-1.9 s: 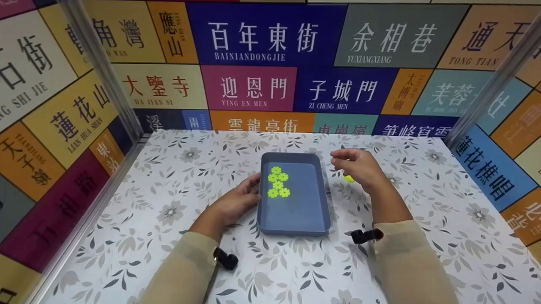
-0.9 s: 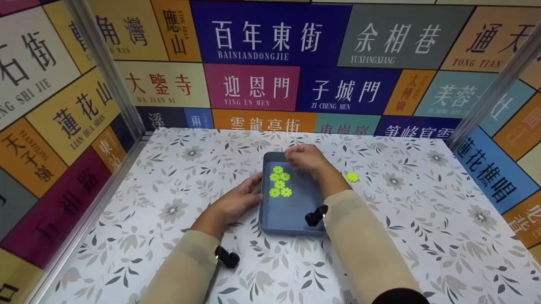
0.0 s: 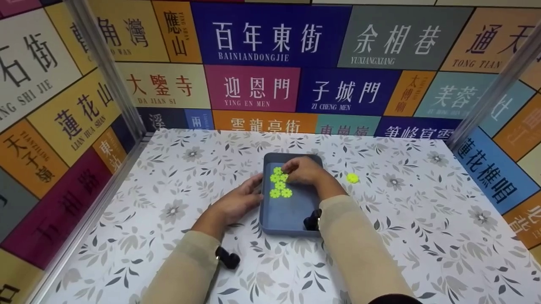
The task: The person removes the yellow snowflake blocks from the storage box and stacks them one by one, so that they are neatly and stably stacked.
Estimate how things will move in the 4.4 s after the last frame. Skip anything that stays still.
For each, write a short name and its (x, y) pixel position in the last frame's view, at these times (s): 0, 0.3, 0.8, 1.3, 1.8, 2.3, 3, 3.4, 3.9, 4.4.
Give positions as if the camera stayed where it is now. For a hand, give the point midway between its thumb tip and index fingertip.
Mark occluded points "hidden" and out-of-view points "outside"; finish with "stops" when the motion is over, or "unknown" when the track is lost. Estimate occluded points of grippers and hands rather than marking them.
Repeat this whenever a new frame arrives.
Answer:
yellow snowflake block: (284, 177) (285, 177) (287, 176) (287, 173) (284, 163) (302, 150) (344, 158) (354, 168) (354, 174) (353, 176)
right hand: (291, 172) (290, 173) (291, 174) (292, 169) (291, 157) (309, 144) (352, 150) (363, 160) (362, 167) (362, 170)

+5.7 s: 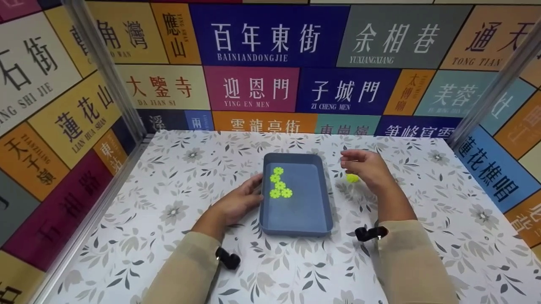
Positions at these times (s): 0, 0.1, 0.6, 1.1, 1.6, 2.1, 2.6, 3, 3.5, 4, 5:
yellow snowflake block: (287, 193) (287, 193) (287, 193) (287, 193) (287, 193) (286, 193) (288, 190) (291, 177) (318, 160) (346, 160) (355, 173)
right hand: (346, 154) (337, 154) (300, 156) (289, 177) (292, 185) (294, 188) (295, 186) (296, 172) (324, 156) (352, 155) (363, 165)

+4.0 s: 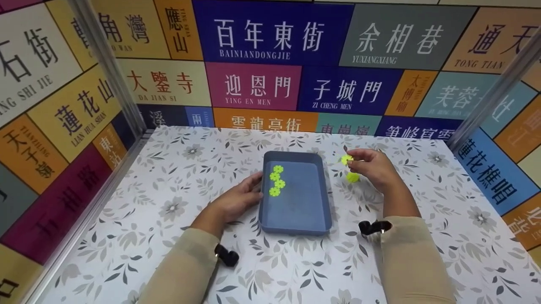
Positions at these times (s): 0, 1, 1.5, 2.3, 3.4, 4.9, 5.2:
yellow snowflake block: (347, 160) (355, 173) (353, 174) (352, 176) hidden (353, 177) (353, 177)
right hand: (352, 155) (363, 165) (361, 166) (361, 167) (320, 148) (285, 160) (285, 162)

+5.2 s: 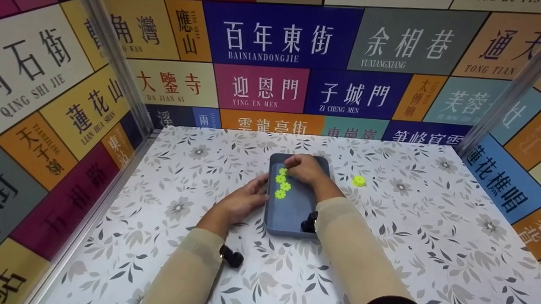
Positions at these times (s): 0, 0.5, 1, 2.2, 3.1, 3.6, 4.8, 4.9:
yellow snowflake block: (283, 171) (284, 171) (286, 171) (320, 153) (359, 168) (363, 174) (359, 180) (359, 180)
right hand: (291, 164) (292, 166) (292, 167) (326, 146) (368, 160) (371, 166) (369, 171) (369, 170)

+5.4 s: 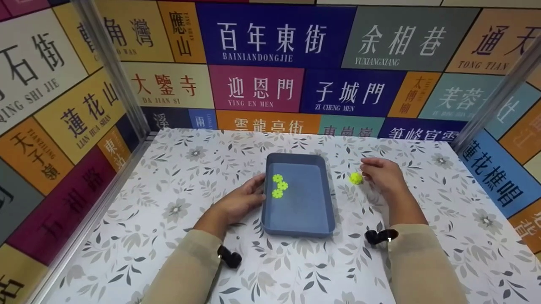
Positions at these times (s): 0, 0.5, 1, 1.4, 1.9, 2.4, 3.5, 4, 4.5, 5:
right hand: (365, 159) (333, 149) (295, 145) (283, 151) (284, 164) (282, 169) stops

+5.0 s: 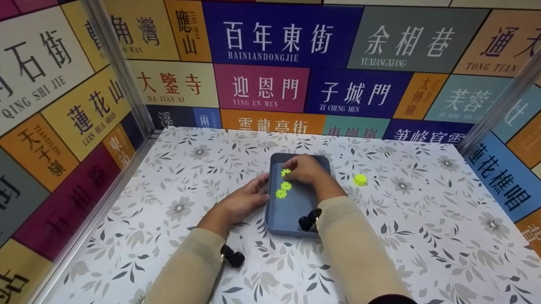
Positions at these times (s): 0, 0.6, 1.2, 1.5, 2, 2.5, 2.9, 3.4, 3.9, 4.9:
yellow snowflake block: (286, 172) (287, 170) (291, 148) (308, 147) (345, 155) (362, 165) (364, 173) (362, 176) (360, 179) (358, 183)
right hand: (289, 169) (292, 168) (298, 144) (316, 142) (352, 149) (370, 159) (372, 165) (370, 170) (370, 171) (345, 158)

